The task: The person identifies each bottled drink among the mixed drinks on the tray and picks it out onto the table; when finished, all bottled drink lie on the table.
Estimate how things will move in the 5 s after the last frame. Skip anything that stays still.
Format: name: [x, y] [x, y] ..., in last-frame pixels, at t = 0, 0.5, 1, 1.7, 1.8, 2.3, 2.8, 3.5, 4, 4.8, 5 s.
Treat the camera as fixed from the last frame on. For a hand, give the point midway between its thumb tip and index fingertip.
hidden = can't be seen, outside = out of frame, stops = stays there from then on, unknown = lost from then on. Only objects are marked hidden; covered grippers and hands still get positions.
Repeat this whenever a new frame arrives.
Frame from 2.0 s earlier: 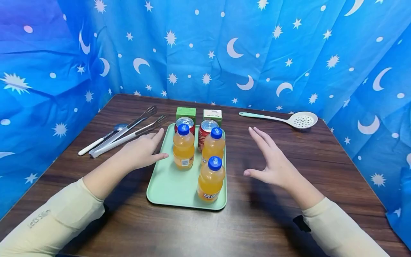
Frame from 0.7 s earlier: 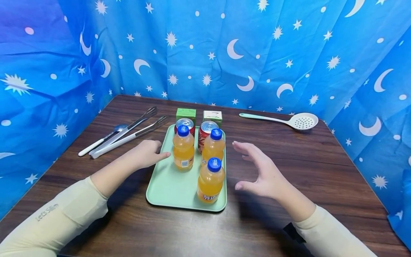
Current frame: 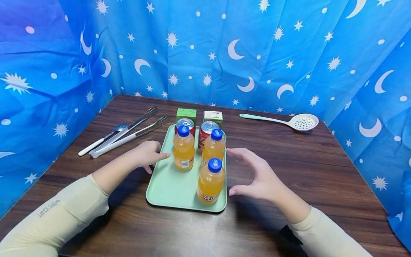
right hand: [231, 170] [226, 171] [222, 172] [218, 174] [216, 174] [214, 176] [211, 177] [210, 177] stops

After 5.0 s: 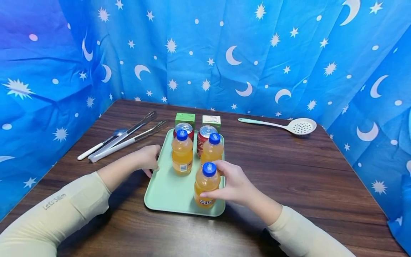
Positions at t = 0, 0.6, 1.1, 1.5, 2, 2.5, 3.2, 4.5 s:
orange soda bottle with blue cap: [207, 186] [206, 186] [206, 187] [207, 185] [210, 184] [213, 183] [217, 179] [226, 170]
right hand: [205, 181] [204, 182] [204, 183] [205, 181] [208, 179] [212, 178] [217, 175] [225, 164]

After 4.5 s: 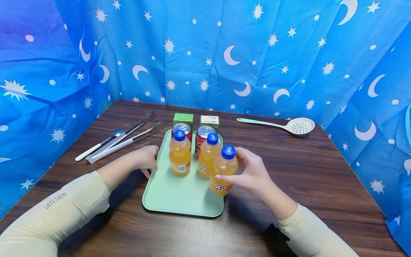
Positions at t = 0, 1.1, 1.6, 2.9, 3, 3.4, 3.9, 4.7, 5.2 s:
orange soda bottle with blue cap: [224, 171] [230, 165] [231, 162] [238, 155] [238, 154] [241, 152] [242, 149] [241, 146] [242, 144]
right hand: [223, 165] [229, 158] [231, 155] [239, 147] [240, 147] [242, 145] [243, 142] [243, 139] [243, 137]

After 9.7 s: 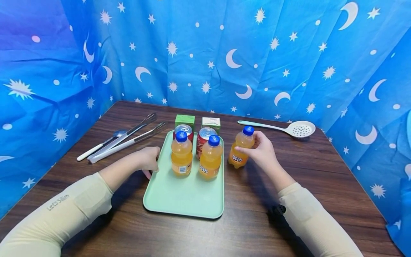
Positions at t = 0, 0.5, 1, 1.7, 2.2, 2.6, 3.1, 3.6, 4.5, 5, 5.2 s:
right hand: [244, 140] [245, 140] [246, 138] [247, 136] [251, 134] [255, 135] [260, 136] [260, 135] [261, 129] [258, 128] [256, 127]

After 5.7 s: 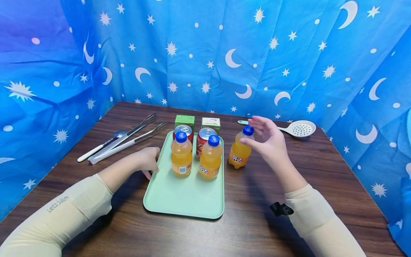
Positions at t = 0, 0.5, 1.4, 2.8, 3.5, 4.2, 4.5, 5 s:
right hand: [250, 128] [246, 128] [237, 133] [226, 142] [224, 143] [223, 143] stops

